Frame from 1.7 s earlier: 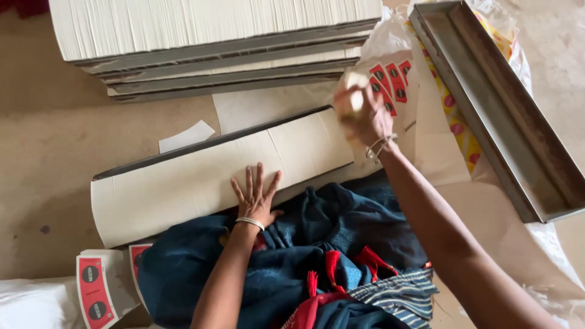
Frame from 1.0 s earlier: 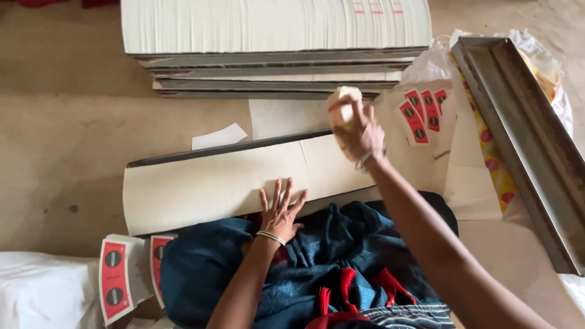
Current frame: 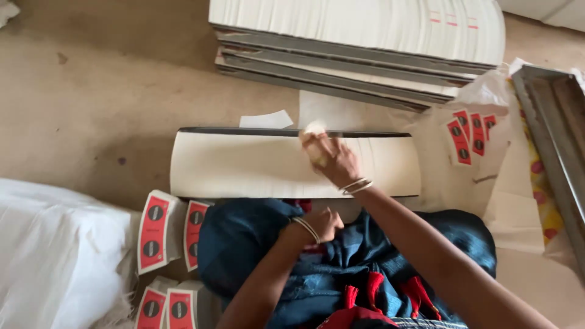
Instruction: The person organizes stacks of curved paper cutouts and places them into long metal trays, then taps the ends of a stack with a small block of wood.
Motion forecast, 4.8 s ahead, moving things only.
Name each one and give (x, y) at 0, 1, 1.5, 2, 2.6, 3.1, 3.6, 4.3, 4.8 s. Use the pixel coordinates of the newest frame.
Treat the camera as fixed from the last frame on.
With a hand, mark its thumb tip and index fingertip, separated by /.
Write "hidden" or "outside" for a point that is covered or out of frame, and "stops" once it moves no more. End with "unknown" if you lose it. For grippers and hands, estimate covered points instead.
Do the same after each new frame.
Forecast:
small block wrapped in rubber bands: (315, 143) (307, 122) (279, 120) (225, 141) (198, 108) (202, 148) (261, 94) (258, 108) (258, 108)
left hand: (331, 228)/(341, 227) (196, 163)/(195, 159) (207, 169)/(210, 166) (295, 207)/(291, 214) (299, 205)/(293, 211) (297, 203)/(290, 209) (276, 169)/(278, 174) (191, 162)/(165, 166) (190, 163)/(160, 170)
right hand: (320, 143)/(327, 113) (293, 125)/(301, 91) (260, 132)/(262, 101) (193, 143)/(179, 121) (182, 141)/(169, 109) (182, 151)/(170, 122) (266, 110)/(265, 89) (401, 179)/(416, 171) (400, 183)/(418, 169)

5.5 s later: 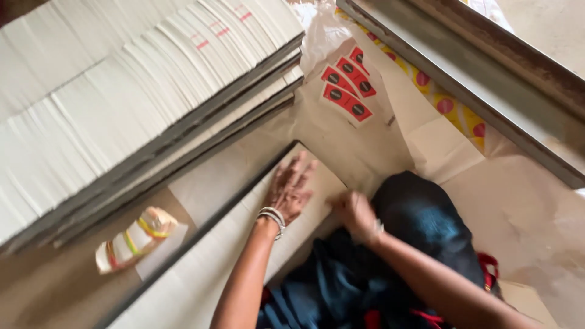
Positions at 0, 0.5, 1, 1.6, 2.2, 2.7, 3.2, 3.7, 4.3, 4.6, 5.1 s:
thin stack of red curved paper cutouts: (346, 102) (346, 102) (346, 102) (349, 101) (349, 99) (348, 98) (351, 89) (353, 123) (367, 125) (356, 144) (351, 151)
left hand: (312, 191)/(313, 161) (335, 175)/(326, 170) (338, 159)/(324, 169) (336, 159)/(325, 168) (336, 161)/(325, 170) (336, 160)/(325, 169) (334, 162)/(326, 170) (336, 164)/(327, 171) (343, 175)/(327, 173) (347, 169)/(330, 172) (344, 158)/(327, 165)
right hand: (330, 202)/(330, 202) (352, 128)/(362, 120) (341, 118)/(353, 98) (344, 116)/(354, 97) (345, 113)/(357, 93) (344, 112)/(355, 94) (343, 106)/(358, 80) (332, 128)/(329, 120) (351, 138)/(348, 136) (341, 146)/(343, 139) (332, 144)/(337, 139)

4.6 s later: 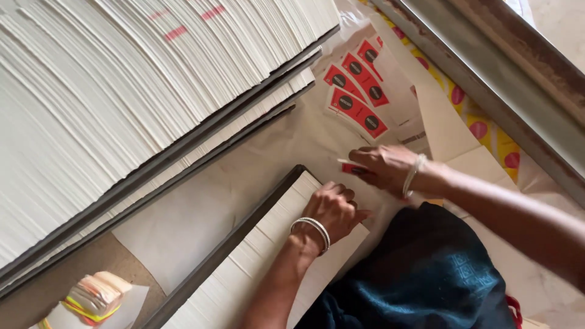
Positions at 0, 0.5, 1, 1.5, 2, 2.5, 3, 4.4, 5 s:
thin stack of red curved paper cutouts: (375, 174) (365, 179) (363, 189) (375, 206) (337, 201) (336, 206) (332, 208) (329, 214) (330, 217)
left hand: (371, 214)/(345, 213) (372, 204)/(349, 212) (379, 223)/(356, 212) (357, 224)/(348, 223) (354, 229)/(344, 229) (353, 229)/(340, 231) (354, 234)/(345, 229) (343, 232)/(348, 211) (331, 239)/(350, 219)
right hand: (355, 175)/(356, 166) (342, 171)/(345, 163) (338, 171)/(341, 170) (348, 184)/(353, 186) (307, 186)/(318, 186) (294, 183)/(302, 183) (286, 189)/(300, 187) (348, 239)/(347, 234) (344, 241)/(354, 243)

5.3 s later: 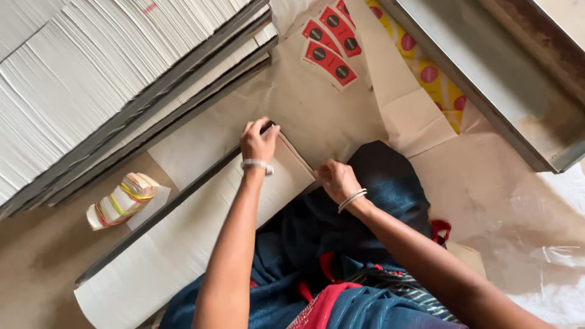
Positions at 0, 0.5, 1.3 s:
left hand: (276, 126)/(267, 121) (281, 128)/(269, 128) (275, 143)/(261, 123)

